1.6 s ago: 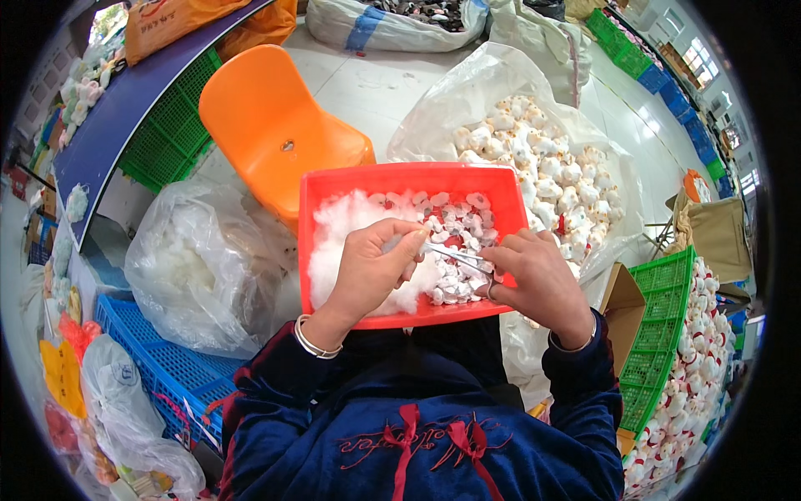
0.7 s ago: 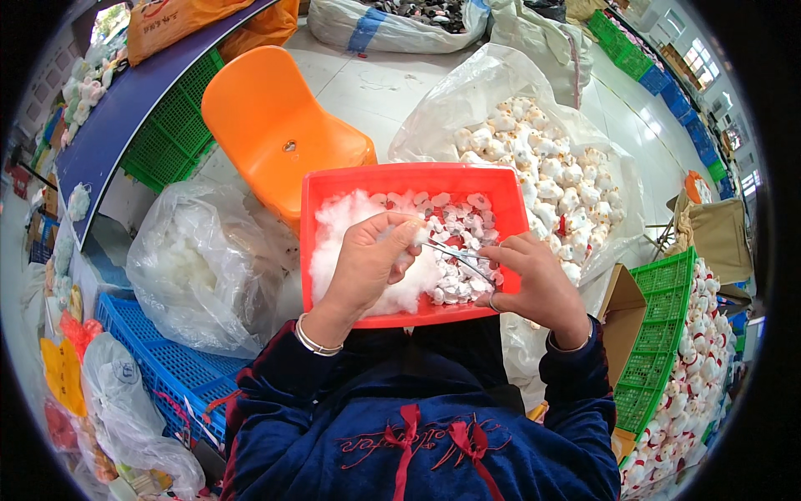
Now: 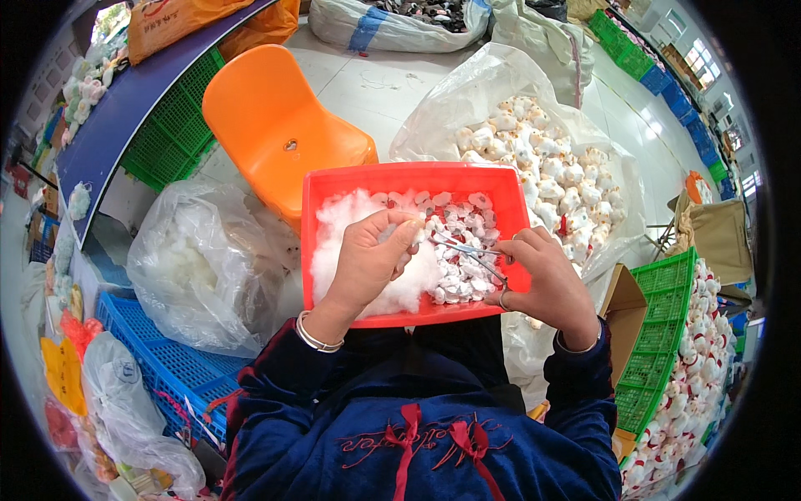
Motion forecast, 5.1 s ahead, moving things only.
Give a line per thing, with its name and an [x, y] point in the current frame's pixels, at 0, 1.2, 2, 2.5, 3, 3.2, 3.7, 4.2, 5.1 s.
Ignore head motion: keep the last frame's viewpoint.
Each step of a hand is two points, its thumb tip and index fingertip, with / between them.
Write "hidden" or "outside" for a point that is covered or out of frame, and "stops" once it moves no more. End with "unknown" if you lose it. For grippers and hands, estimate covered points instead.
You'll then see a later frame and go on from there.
metal forceps: [469, 252] [429, 275] [443, 247] [440, 256] [451, 255] [454, 252] [452, 257] [460, 254] [452, 262]
small white fabric toy part: [419, 230] [420, 221] [409, 215] [410, 216] [407, 232] stops
left hand: [415, 224]/[422, 226] [420, 232]/[418, 216] [407, 231]/[407, 233] [414, 236]/[413, 233] [402, 230]/[409, 228] [403, 236]/[411, 227] [405, 232]/[413, 228] [397, 235]/[403, 231] [410, 236]/[416, 232]
right hand: [495, 294]/[495, 254] [416, 305]/[405, 313] [448, 295]/[463, 254] [438, 300]/[450, 283] [475, 298]/[482, 262] [470, 299]/[477, 254] [476, 294]/[475, 264] [481, 301]/[485, 256] [473, 299]/[474, 270]

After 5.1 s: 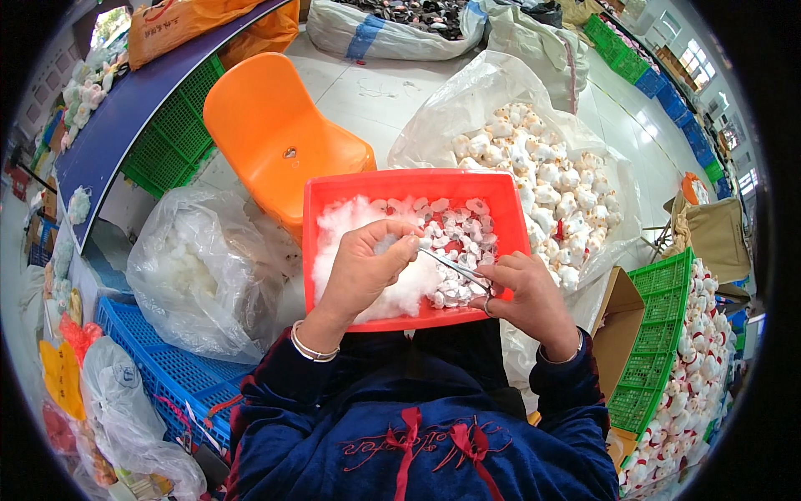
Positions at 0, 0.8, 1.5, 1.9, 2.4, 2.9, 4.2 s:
metal forceps: [457, 267] [451, 259] [448, 284] [496, 227] [496, 224] [554, 206] [479, 252]
small white fabric toy part: [414, 243] [405, 236] [418, 233] [448, 259] [464, 263] hidden hidden
wad of white stuffing: hidden [388, 249] [405, 260] [415, 267] [431, 270] hidden hidden
left hand: [415, 242]/[421, 238] [413, 246]/[418, 230] [415, 246]/[429, 233] [441, 267]/[447, 250] [449, 270]/[450, 253] [448, 254]/[447, 250] [436, 256]/[441, 257]
right hand: [477, 303]/[478, 274] [476, 299]/[478, 264] [445, 330]/[447, 320] [464, 269]/[461, 255] [471, 270]/[471, 259] [535, 248]/[532, 237] [458, 276]/[463, 257]

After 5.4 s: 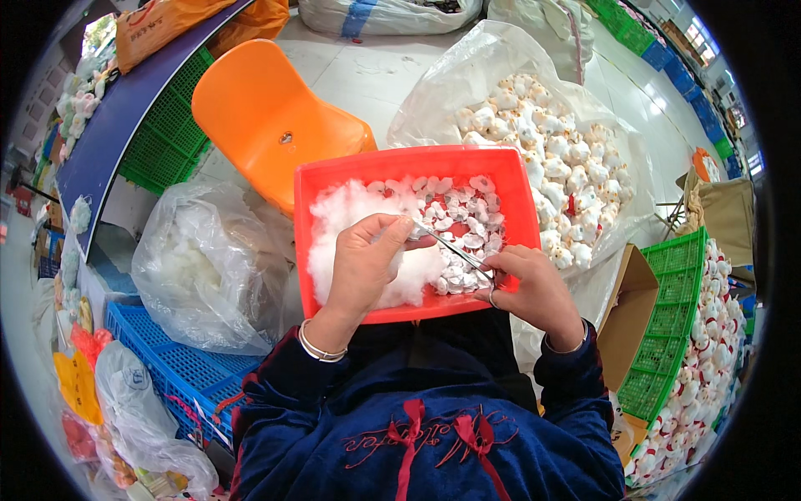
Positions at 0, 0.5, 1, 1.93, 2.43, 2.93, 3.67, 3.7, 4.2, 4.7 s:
metal forceps: [458, 252] [459, 259] [461, 261] [461, 277] [465, 291] [476, 283] [493, 282] [491, 282] [494, 275] [495, 273]
small white fabric toy part: [416, 228] [424, 235] [421, 233] [424, 260] [425, 274] [438, 268] [452, 263] [447, 263] [447, 258] [447, 255]
left hand: [404, 223]/[414, 226] [415, 230]/[424, 238] [406, 222]/[418, 228] [408, 252]/[413, 248] [417, 270]/[420, 268] [439, 276]/[445, 269] [443, 271]/[452, 258] [440, 270]/[448, 261] [446, 251]/[448, 250] [449, 243]/[442, 256]
right hand: [482, 295]/[485, 267] [476, 296]/[480, 271] [469, 310]/[476, 282] [474, 334]/[472, 288] [486, 342]/[474, 301] [491, 326]/[492, 296] [513, 323]/[518, 300] [513, 323]/[518, 301] [524, 314]/[535, 294] [532, 306]/[537, 274]

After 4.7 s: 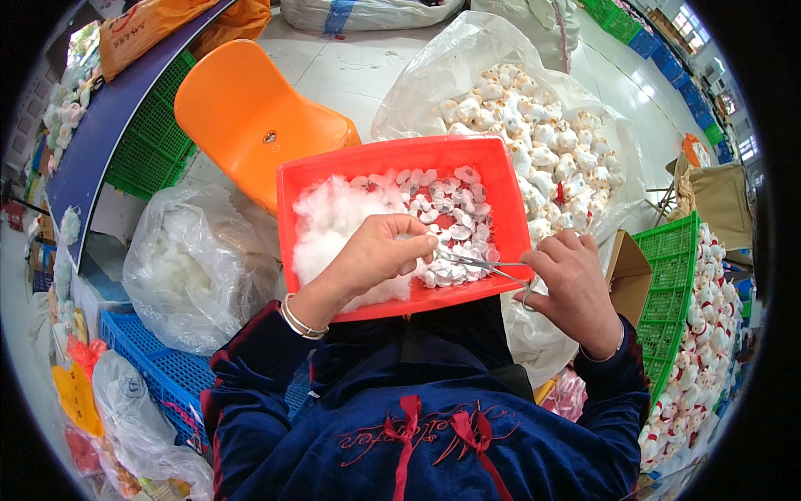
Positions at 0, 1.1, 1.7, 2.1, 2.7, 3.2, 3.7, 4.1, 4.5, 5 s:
metal forceps: [483, 264] [470, 264] [468, 267] [469, 270] [478, 289] [481, 291] [481, 285] [483, 291] [482, 294] [482, 303]
small white fabric toy part: [433, 248] [426, 237] [432, 240] [434, 244] [439, 273] [437, 271] [439, 261] [440, 271] [438, 280] [434, 292]
left hand: [434, 236]/[429, 250] [422, 237]/[427, 239] [424, 237]/[432, 238] [419, 242]/[431, 243] [426, 272]/[429, 273] [433, 277]/[451, 263] [429, 253]/[433, 255] [426, 269]/[433, 269] [427, 282]/[427, 279] [412, 280]/[427, 265]
right hand: [522, 297]/[526, 264] [495, 307]/[502, 282] [482, 313]/[490, 287] [479, 315]/[484, 286] [494, 341]/[479, 295] [494, 335]/[495, 308] [492, 332]/[489, 302] [495, 340]/[484, 304] [495, 341]/[483, 303] [494, 344]/[502, 319]

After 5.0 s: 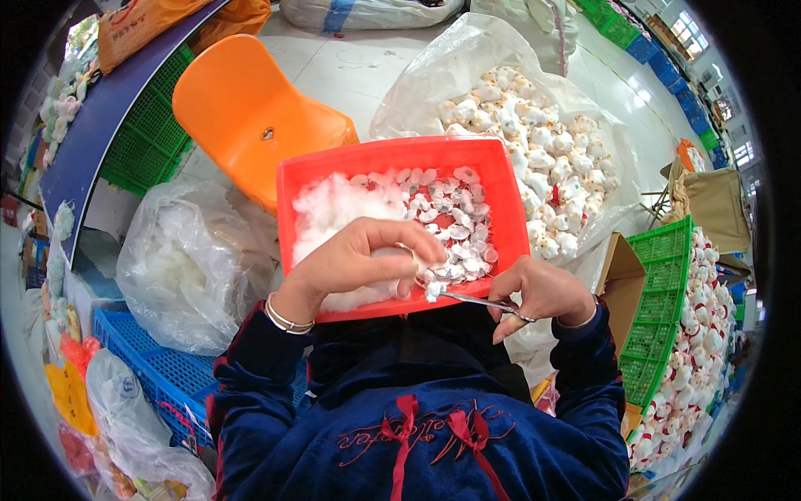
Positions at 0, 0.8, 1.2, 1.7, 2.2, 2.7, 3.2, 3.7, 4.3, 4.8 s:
metal forceps: [482, 302] [485, 277] [488, 274] [470, 251] [453, 246] [457, 250] [457, 261] [466, 274] [453, 249] [456, 253]
small white fabric toy part: [434, 291] [434, 254] [433, 250] [376, 188] [393, 206] [405, 229] [406, 235] [423, 248] [401, 230] [399, 237]
wad of white stuffing: hidden hidden hidden [369, 231] [410, 233] [420, 244] [419, 251] [427, 270] [415, 250] [418, 252]
left hand: [416, 278]/[430, 263] [430, 262]/[439, 250] [419, 251]/[425, 243] [365, 185]/[385, 190] [379, 207]/[391, 202] [403, 235]/[406, 229] [404, 243]/[407, 236] [411, 262]/[422, 253] [398, 233]/[406, 231] [402, 238]/[406, 238]
right hand: [494, 343]/[501, 319] [503, 322]/[518, 302] [505, 318]/[527, 298] [487, 304]/[490, 268] [483, 284]/[479, 260] [488, 286]/[486, 262] [484, 294]/[479, 267] [484, 309]/[480, 277] [491, 286]/[484, 252] [488, 287]/[480, 251]

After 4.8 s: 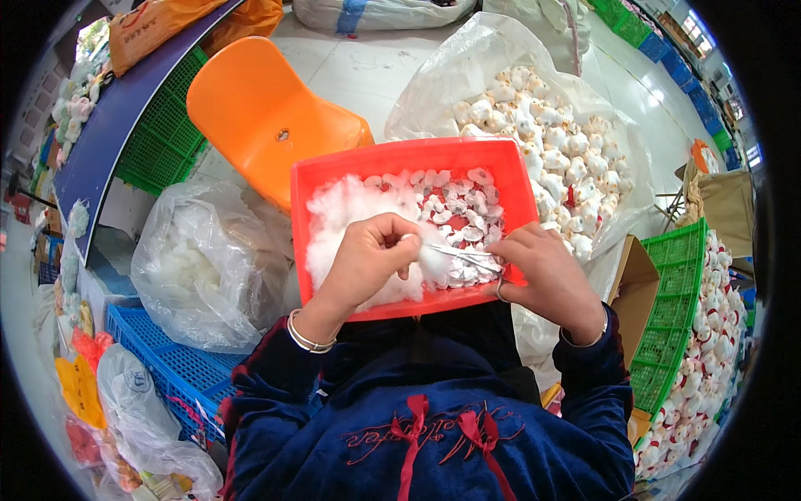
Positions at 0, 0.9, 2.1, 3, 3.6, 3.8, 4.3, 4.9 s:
small white fabric toy part: [412, 239] [394, 227] [413, 236] [404, 242] [400, 243] [407, 247] [421, 246] [414, 233]
wad of white stuffing: [431, 254] [414, 243] [427, 244] [424, 243] [421, 241] [425, 246] [433, 253] [424, 237]
left hand: [415, 240]/[419, 241] [399, 231]/[401, 230] [407, 244]/[415, 229] [403, 234]/[404, 235] [405, 246]/[408, 240] [409, 253]/[414, 239] [413, 248]/[420, 242] [407, 234]/[412, 235]
right hand: [500, 290]/[493, 254] [505, 282]/[503, 238] [498, 290]/[493, 262] [502, 284]/[498, 249] [499, 291]/[492, 256] [504, 287]/[495, 246] [495, 288]/[486, 259] [498, 281]/[492, 251]

